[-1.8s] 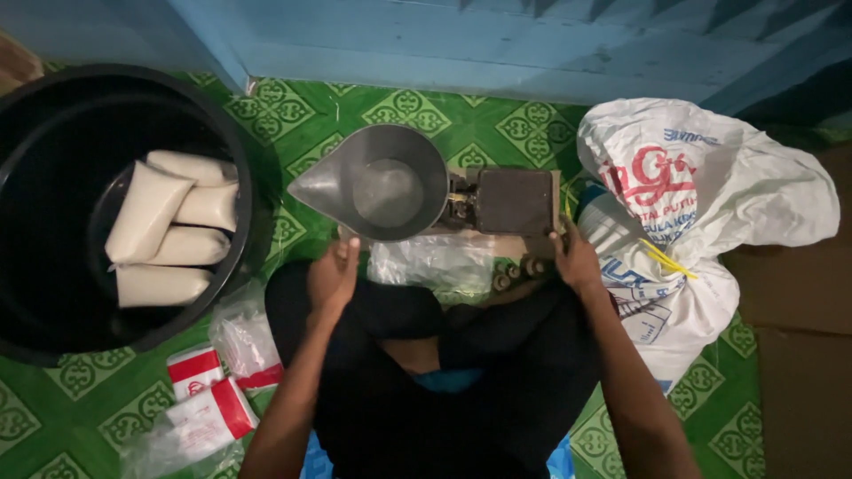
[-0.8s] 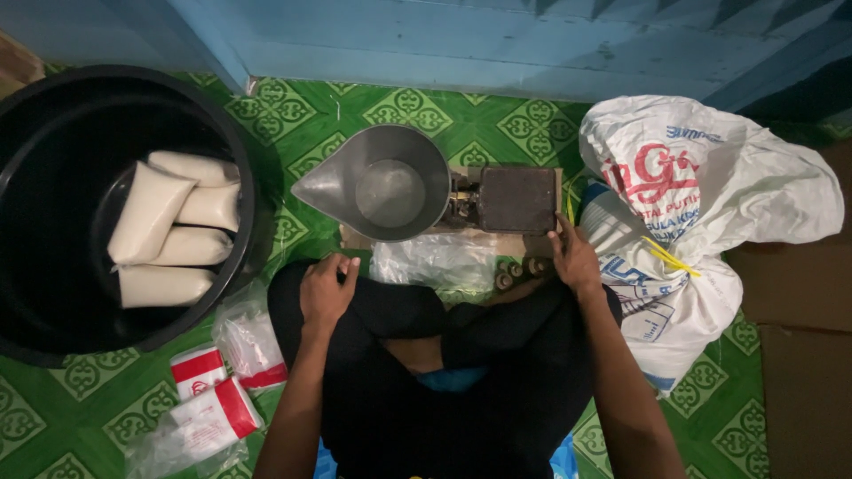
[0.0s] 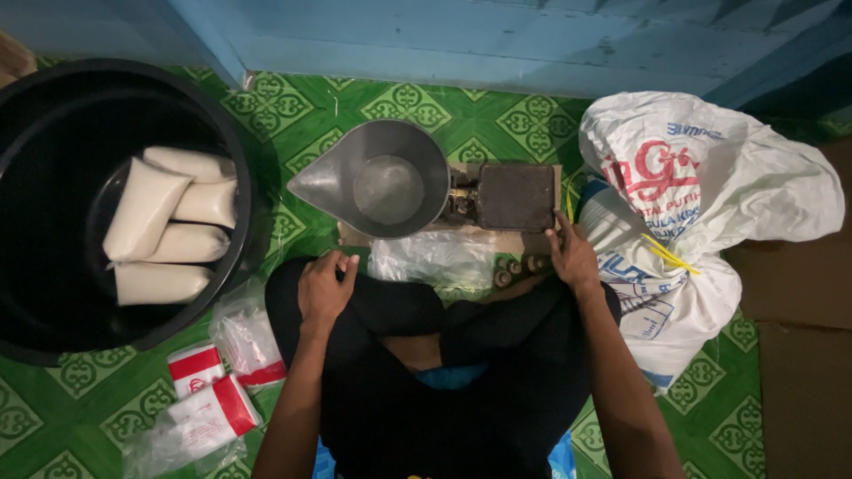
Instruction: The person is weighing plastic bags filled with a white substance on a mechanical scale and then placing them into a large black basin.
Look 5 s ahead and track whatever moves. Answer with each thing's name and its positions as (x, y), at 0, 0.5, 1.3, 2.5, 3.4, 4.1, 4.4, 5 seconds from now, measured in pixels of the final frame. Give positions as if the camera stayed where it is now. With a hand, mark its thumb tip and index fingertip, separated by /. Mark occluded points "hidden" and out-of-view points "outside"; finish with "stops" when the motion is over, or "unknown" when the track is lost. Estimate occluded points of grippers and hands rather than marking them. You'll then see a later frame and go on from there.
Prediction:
left hand: (356, 257)/(344, 272) (356, 258)/(344, 270) (357, 257)/(346, 269) (357, 256)/(346, 271) (357, 258)/(345, 271) (358, 258)/(345, 271) (358, 258)/(347, 271) (376, 269)/(367, 272)

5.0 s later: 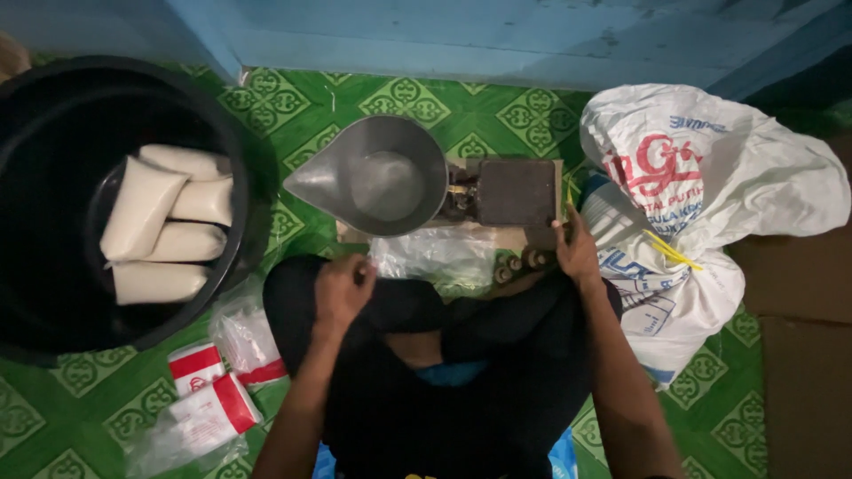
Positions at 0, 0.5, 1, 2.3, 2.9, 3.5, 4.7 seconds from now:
left hand: (374, 263)/(364, 267) (452, 213)/(451, 218) (438, 197)/(440, 191) (431, 203)/(442, 192) (426, 196)/(440, 184) (435, 204)/(442, 193) (444, 189)/(442, 189)
right hand: (557, 221)/(570, 204) (569, 209)/(570, 208) (557, 204)/(561, 201) (558, 202)/(559, 197) (556, 202)/(558, 197) (562, 194)/(559, 191) (564, 195)/(559, 193)

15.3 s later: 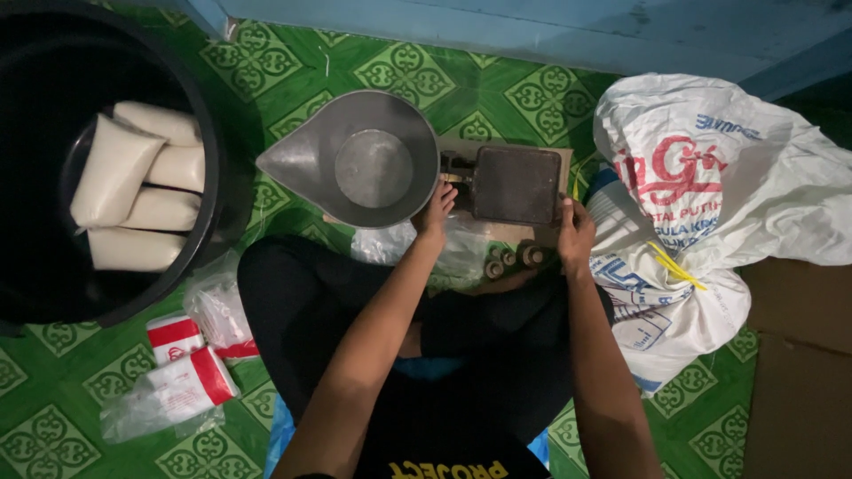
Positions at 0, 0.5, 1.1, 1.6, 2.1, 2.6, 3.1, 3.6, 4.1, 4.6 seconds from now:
large brass scale weight: (531, 254) (531, 254) (531, 254) (531, 254) (531, 254) (531, 254) (532, 255) (559, 244) (531, 172) (530, 172)
left hand: (440, 180)/(439, 179) (439, 181)/(440, 178) (436, 184)/(439, 178) (444, 182)/(446, 185) (443, 290)/(445, 297) (385, 307)/(386, 303) (324, 292)/(317, 273) (327, 288)/(320, 273) (330, 283)/(323, 268) (330, 282)/(324, 267)
right hand: (568, 198)/(560, 199) (569, 199)/(561, 199) (570, 198)/(562, 196) (571, 199)/(566, 199) (594, 214)/(585, 227) (563, 261)/(568, 262) (530, 250)/(538, 240) (548, 254)/(559, 245) (536, 181)/(549, 173) (533, 170)/(549, 169)

